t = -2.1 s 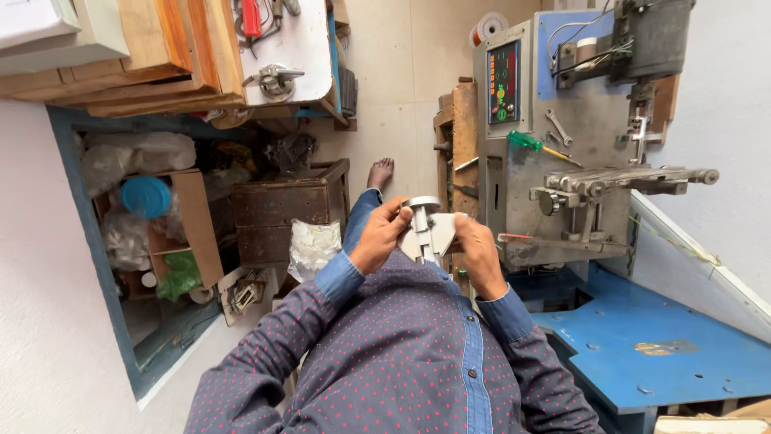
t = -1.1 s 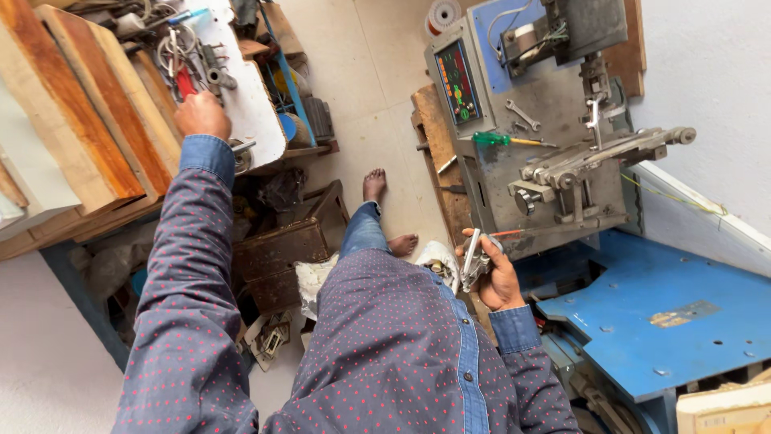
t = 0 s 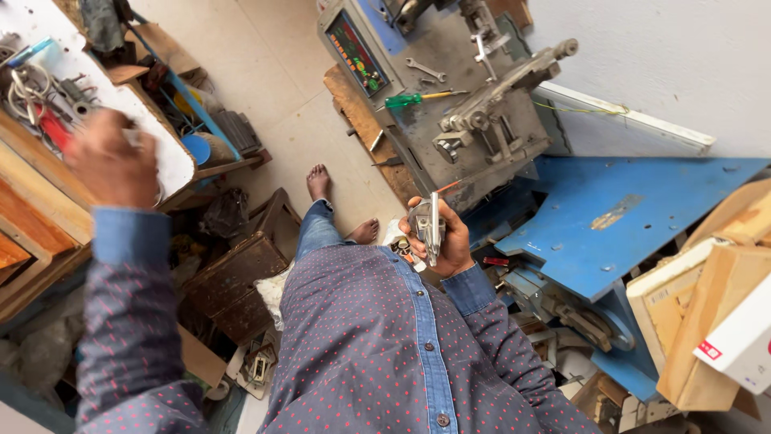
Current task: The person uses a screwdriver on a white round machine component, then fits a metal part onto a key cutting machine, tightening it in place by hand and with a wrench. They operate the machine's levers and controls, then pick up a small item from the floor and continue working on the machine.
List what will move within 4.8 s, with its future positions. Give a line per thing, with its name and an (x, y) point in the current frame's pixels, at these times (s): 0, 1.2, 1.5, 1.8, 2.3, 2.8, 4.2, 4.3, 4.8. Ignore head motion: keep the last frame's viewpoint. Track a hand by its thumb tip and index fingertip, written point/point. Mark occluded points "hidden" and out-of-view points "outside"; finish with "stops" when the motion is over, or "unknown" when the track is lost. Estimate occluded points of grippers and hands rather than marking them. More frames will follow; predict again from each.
metal winged component with round base: (428, 227) (377, 176) (399, 175) (413, 179) (394, 173) (397, 153) (405, 140) (407, 137) (410, 132)
thin dark hex key: hidden hidden (369, 123) (358, 128) (372, 114) (395, 116) (406, 114) (405, 115) (399, 111)
left hand: (128, 136)/(129, 132) (383, 146)/(397, 148) (372, 117)/(365, 125) (351, 125)/(351, 136) (364, 99)/(372, 99) (396, 98)/(391, 97) (409, 105)/(402, 101) (408, 107)/(400, 102) (392, 106)/(379, 115)
right hand: (447, 199)/(411, 201) (407, 173)/(379, 164) (428, 188)/(419, 175) (444, 194)/(437, 184) (412, 185)/(422, 170) (410, 159)/(425, 150) (410, 135)/(421, 129) (411, 129)/(422, 127) (407, 125)/(428, 119)

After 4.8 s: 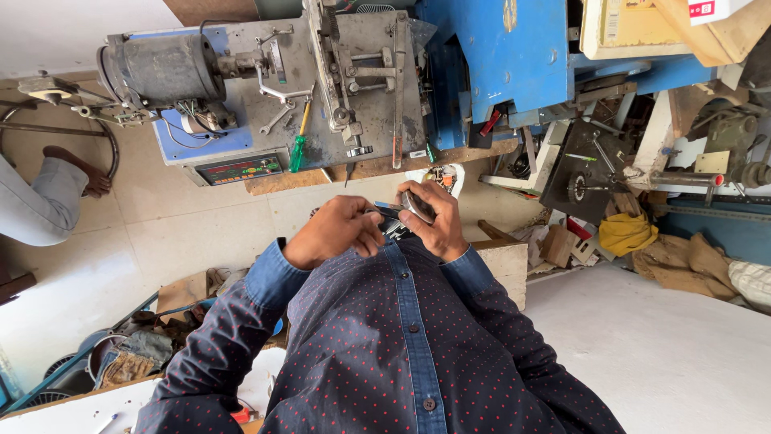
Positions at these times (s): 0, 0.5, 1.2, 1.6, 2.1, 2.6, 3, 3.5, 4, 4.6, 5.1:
metal winged component with round base: (407, 212) (418, 205) (426, 197) (443, 215) (419, 229) (419, 229) (430, 223) (433, 222) (432, 223) (434, 212) (478, 170)
thin dark hex key: (383, 209) (384, 189) (384, 157) (399, 211) (399, 204) (404, 202) (415, 200) (413, 196) (415, 195) (413, 188) (441, 187)
left hand: (377, 214)/(379, 226) (387, 208)/(378, 221) (364, 166)/(357, 179) (388, 206)/(387, 202) (395, 201)/(392, 199) (402, 197)/(396, 197) (413, 202)/(404, 203) (408, 189)/(401, 192) (413, 195)/(401, 203) (409, 182)/(402, 187) (426, 179)/(425, 175)
right hand: (401, 215)/(401, 186) (415, 211)/(415, 182) (445, 188)/(430, 167) (461, 188)/(420, 193) (432, 198)/(396, 211) (432, 195)/(394, 209) (441, 190)/(404, 206) (444, 187)/(406, 202) (440, 190)/(410, 203) (442, 183)/(409, 199) (501, 149)/(464, 146)

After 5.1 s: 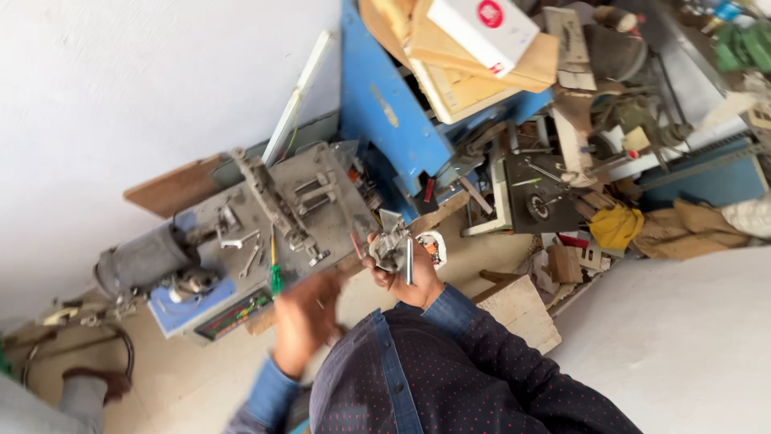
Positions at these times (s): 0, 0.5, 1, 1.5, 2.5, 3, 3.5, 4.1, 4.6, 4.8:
metal winged component with round base: (393, 250) (400, 232) (402, 233) (402, 237) (395, 237) (393, 232) (391, 232) stops
thin dark hex key: (364, 277) (381, 266) (383, 266) (385, 269) (366, 263) (377, 262) (374, 258) (373, 258) stops
left hand: (339, 279)/(338, 276) (379, 278)/(374, 268) (384, 276)/(377, 261) (384, 287)/(382, 271) (359, 279)/(355, 271) (369, 277)/(381, 284) (363, 270)/(377, 277) (365, 272)/(377, 277) (367, 273)/(376, 278) (362, 275)/(369, 277)
right hand: (403, 227)/(372, 238) (411, 217)/(383, 221) (412, 222)/(386, 225) (414, 227)/(388, 231) (412, 233)/(389, 233) (412, 227)/(391, 227) (411, 226)/(386, 222) (413, 230)/(394, 222) stops

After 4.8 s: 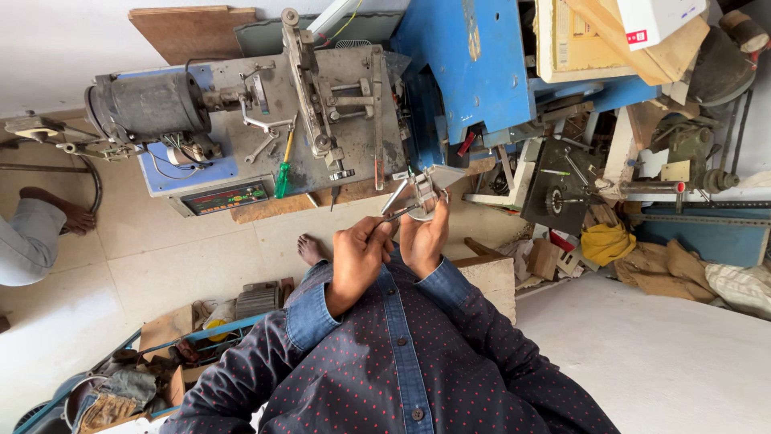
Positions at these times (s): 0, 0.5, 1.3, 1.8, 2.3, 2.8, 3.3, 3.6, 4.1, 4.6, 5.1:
metal winged component with round base: (422, 194) (423, 191) (462, 182) (440, 166) (413, 173) (406, 164) (378, 164) (364, 168) (332, 200) (314, 207) (314, 223)
thin dark hex key: (399, 213) (398, 213) (354, 148) (361, 117) stops
left hand: (387, 225)/(391, 228) (392, 219)/(394, 225) (367, 147)/(358, 144) (446, 203)/(420, 168) (414, 187)/(411, 190) (393, 172)/(392, 173) (363, 169)/(361, 174) (348, 170)/(346, 176) (359, 223)/(335, 210) (331, 234)/(304, 215) (320, 246)/(298, 218)
right hand: (438, 201)/(430, 185) (444, 193)/(426, 180) (480, 176)/(472, 183) (456, 154)/(441, 155) (430, 161)/(413, 154) (427, 181)/(408, 175) (393, 187)/(375, 168) (378, 191)/(362, 169) (347, 209)/(338, 208) (333, 217)/(325, 213) (324, 223)/(318, 216)

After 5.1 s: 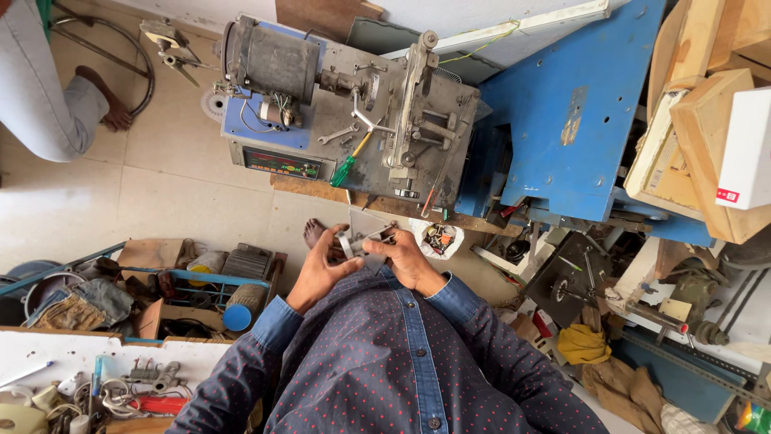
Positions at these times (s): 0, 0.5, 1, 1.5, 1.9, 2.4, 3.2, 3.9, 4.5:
metal winged component with round base: (360, 239) (342, 180) (380, 143) (383, 127) (383, 124) (383, 124) (375, 109) (381, 98) (380, 84)
left hand: (358, 262)/(346, 228) (340, 191)/(327, 162) (376, 154)/(367, 124) (383, 136)/(372, 110) (383, 131)/(375, 110) (381, 127)/(373, 107) (382, 129)/(380, 110) (388, 121)/(387, 110) (390, 95)/(387, 88)
right hand: (370, 243)/(364, 233) (392, 234)/(385, 224) (464, 223)/(452, 218) (431, 176)/(434, 160) (409, 141)/(417, 126) (402, 146)/(417, 141) (373, 113)/(384, 92) (377, 97)/(380, 93) (372, 112)/(392, 72)

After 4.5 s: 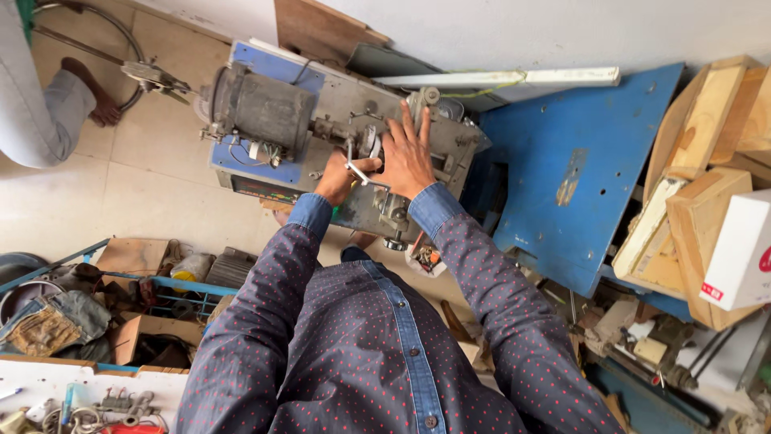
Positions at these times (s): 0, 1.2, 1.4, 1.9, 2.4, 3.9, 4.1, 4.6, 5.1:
small steel wrench: (317, 175) (318, 167) (324, 159) hidden hidden hidden hidden hidden hidden
left hand: (381, 161)/(379, 150) (336, 168)/(336, 156) (311, 175)/(311, 155) (355, 102)/(353, 95) (361, 116)/(356, 111) (360, 122)/(351, 117) stops
right hand: (361, 175)/(385, 136) (367, 153)/(378, 126) (367, 152)/(376, 123) (368, 153)/(373, 125) stops

